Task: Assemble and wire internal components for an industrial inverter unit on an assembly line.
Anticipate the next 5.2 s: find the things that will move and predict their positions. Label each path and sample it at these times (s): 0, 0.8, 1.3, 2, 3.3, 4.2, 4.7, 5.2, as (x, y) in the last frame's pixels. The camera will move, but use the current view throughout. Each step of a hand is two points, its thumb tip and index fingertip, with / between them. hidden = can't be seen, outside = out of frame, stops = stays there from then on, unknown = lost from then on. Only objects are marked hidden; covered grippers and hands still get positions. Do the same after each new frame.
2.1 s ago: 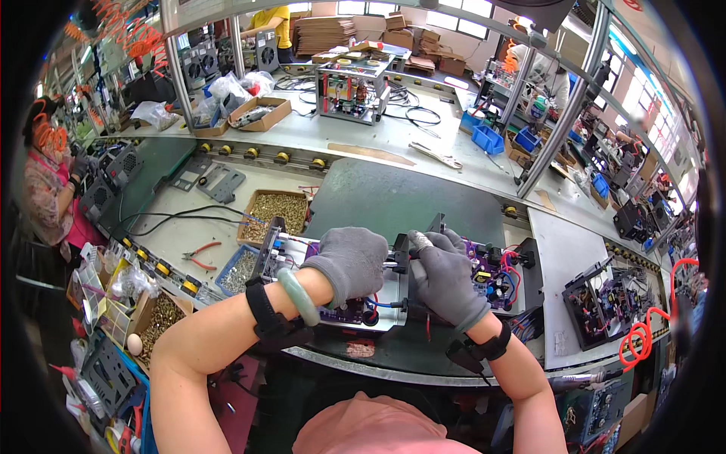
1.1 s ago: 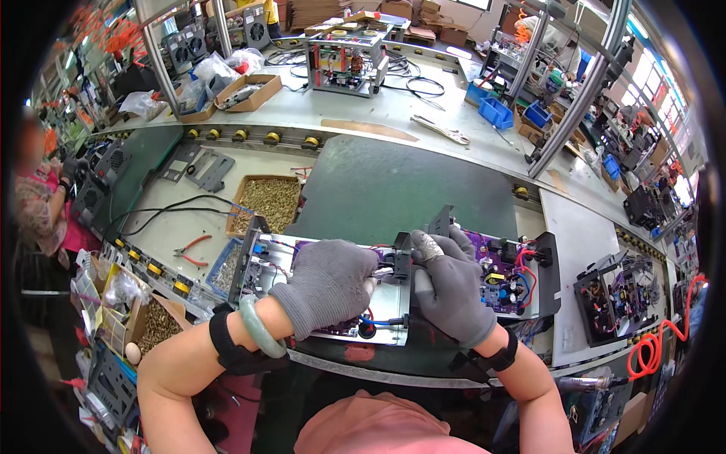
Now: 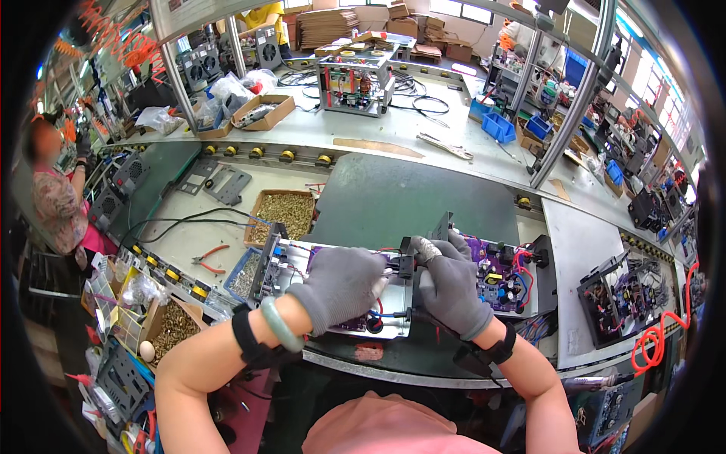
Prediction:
inverter chassis with purple circuit board: (331, 288) (337, 284) (336, 286) (336, 287) (336, 284) (349, 291) (303, 244) hidden
inverter chassis with purple circuit board: (499, 276) (499, 276) (499, 276) (499, 276) (499, 276) (499, 276) (452, 268) (409, 266)
green conveyor pallet: (411, 230) (411, 230) (411, 230) (411, 230) (411, 230) (411, 230) (427, 229) (406, 224)
left hand: (383, 277)/(373, 272) (396, 270)/(400, 252) (396, 271)/(399, 267) (377, 272)/(375, 270) (387, 278)/(382, 275) (385, 257)/(394, 230) (401, 277)/(411, 253) (346, 261)/(358, 232)
right hand: (431, 270)/(416, 240) (418, 268)/(409, 236) (414, 271)/(415, 263) (416, 268)/(419, 238) (415, 274)/(412, 235) (515, 293)/(535, 265) (456, 333)/(486, 304) (526, 305)/(527, 302)

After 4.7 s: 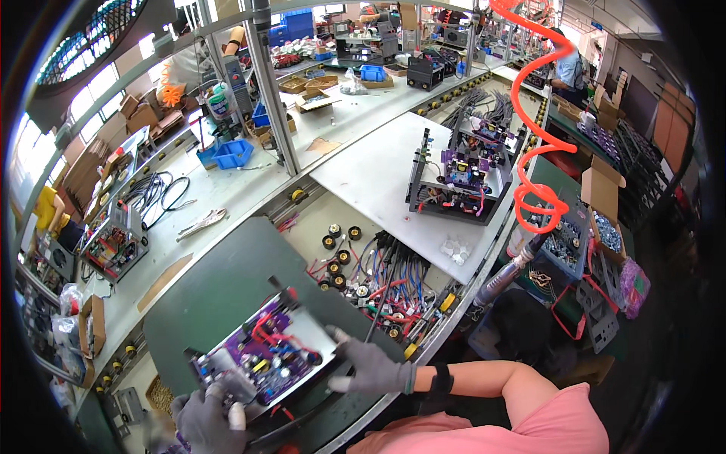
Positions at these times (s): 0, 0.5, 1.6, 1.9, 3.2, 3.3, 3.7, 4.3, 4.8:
inverter chassis with purple circuit board: (176, 440) hidden outside stops
inverter chassis with purple circuit board: (263, 354) (241, 381) (211, 391) (222, 385) (231, 386) (228, 389) (219, 403) (227, 391) (232, 382)
black power cable: hidden (348, 346) (310, 398) (310, 394) (316, 386) (313, 392) (306, 403) stops
green conveyor pallet: (244, 312) (224, 330) (200, 356) stops
left hand: (235, 407)/(222, 384) (204, 425)/(187, 400) (269, 384)/(253, 360) (282, 379)/(274, 372) (287, 375)/(281, 362) (277, 386)/(272, 372) (228, 377)/(224, 372) (240, 351)/(238, 349) (250, 350)/(245, 351)
right hand: (332, 380)/(333, 329) (386, 263)/(385, 258) (307, 362)/(290, 348) (307, 353)/(305, 340) (306, 347)/(304, 341) (310, 349)/(304, 340) (274, 344)/(254, 329) (252, 345)/(237, 334) (270, 339)/(263, 303)

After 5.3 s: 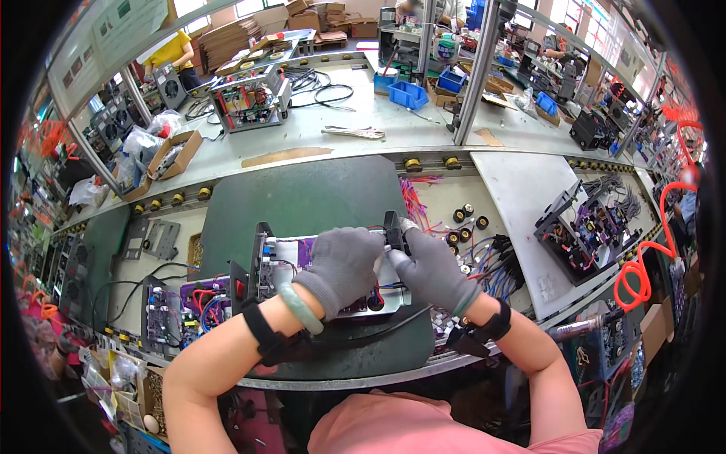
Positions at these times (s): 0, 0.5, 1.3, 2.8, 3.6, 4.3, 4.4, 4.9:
inverter chassis with purple circuit board: (195, 314) (195, 314) (195, 314) (275, 258) (293, 302) stops
inverter chassis with purple circuit board: (329, 274) (329, 275) (330, 274) (406, 204) (432, 251) stops
left hand: (373, 255)/(367, 255) (378, 253)/(376, 249) (366, 258)/(362, 251) (231, 265)/(217, 258) (233, 323)/(235, 317) (174, 378)/(165, 367) (201, 363)/(191, 351) (218, 348)/(215, 340)
right hand: (398, 257)/(403, 228) (390, 247)/(395, 230) (393, 257)/(404, 224) (402, 185)/(407, 173) (452, 204)/(451, 191) (516, 312)/(516, 286) (545, 325)/(546, 308) (554, 326)/(555, 310)

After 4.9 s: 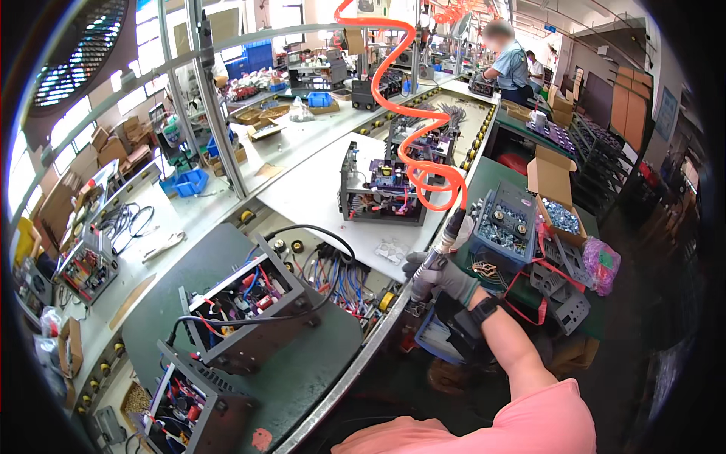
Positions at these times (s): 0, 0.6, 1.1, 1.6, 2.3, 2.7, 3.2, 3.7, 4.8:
pneumatic screwdriver with orange coiled hose: (434, 261) (264, 386) (251, 386) (158, 437) (198, 381) (220, 383) (217, 377) (205, 362) (136, 353)
small brass screw: hidden hidden hidden (216, 442) (188, 438) (204, 451) (206, 452) (201, 441) hidden
right hand: (420, 276)/(412, 262) (262, 411)/(246, 387) (252, 418)/(230, 401) outside/(151, 414) (207, 377)/(187, 327) (225, 386)/(204, 339) (220, 392)/(198, 351) (208, 374)/(190, 333) (137, 387)/(121, 361)

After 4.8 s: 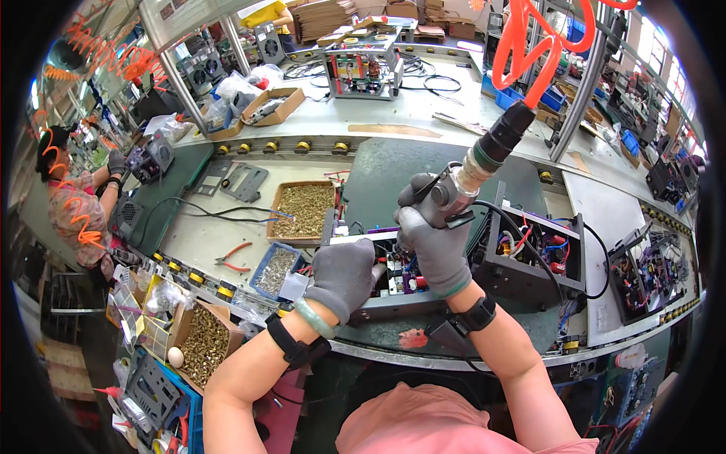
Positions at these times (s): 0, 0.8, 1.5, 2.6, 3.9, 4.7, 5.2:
pneumatic screwdriver with orange coiled hose: (451, 193) (432, 170) (559, 352) (540, 351) (559, 322) (562, 292) (494, 249)
small brass screw: hidden hidden (420, 341) (407, 341) (431, 330) (430, 308) hidden
left hand: (380, 268)/(362, 259) (284, 287)/(297, 261) (405, 331)/(434, 334) (395, 334)/(426, 342) (308, 307)/(307, 294) (368, 293)/(360, 295) (375, 294)/(369, 294)
right hand: (404, 212)/(415, 179) (376, 202)/(384, 177) (521, 367)/(549, 304) (496, 365)/(522, 298) (553, 329)/(562, 269) (530, 298)/(538, 242) (431, 274)/(446, 227)

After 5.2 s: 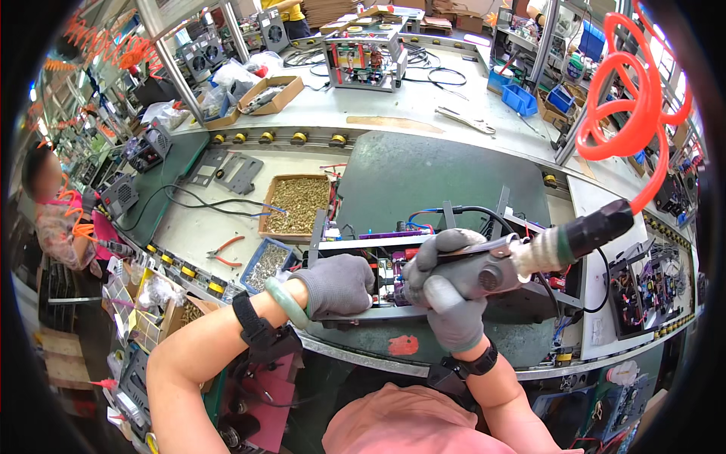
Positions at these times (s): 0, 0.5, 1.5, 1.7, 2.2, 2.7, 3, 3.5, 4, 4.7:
inverter chassis with purple circuit board: (539, 278) (539, 278) (539, 278) (539, 278) (539, 278) (539, 278) (539, 278) (530, 261) (520, 259) (514, 266)
pneumatic screwdriver with orange coiled hose: (493, 270) (395, 246) (518, 249) (578, 348) (616, 357) (633, 351) (656, 343) (647, 345) (645, 335) (624, 248)
small brass screw: hidden hidden hidden hidden (503, 329) (517, 316) (526, 312) (586, 301) (580, 305) hidden
left hand: (366, 300)/(360, 300) (383, 300)/(391, 285) (305, 260)/(321, 240) (393, 332)/(412, 316) (497, 314)/(517, 326) (508, 299)/(529, 304) (523, 294)/(536, 315) (527, 206)/(521, 200) (527, 246)/(516, 252) (510, 257)/(506, 246)
right hand: (423, 291)/(443, 243) (354, 278)/(364, 243) (400, 292)/(416, 232) (531, 363)/(548, 299) (599, 359)/(622, 310) (618, 347)/(637, 303) (628, 366)/(661, 319) (655, 339)/(665, 308) (634, 328)/(649, 297) (599, 228)/(614, 215)

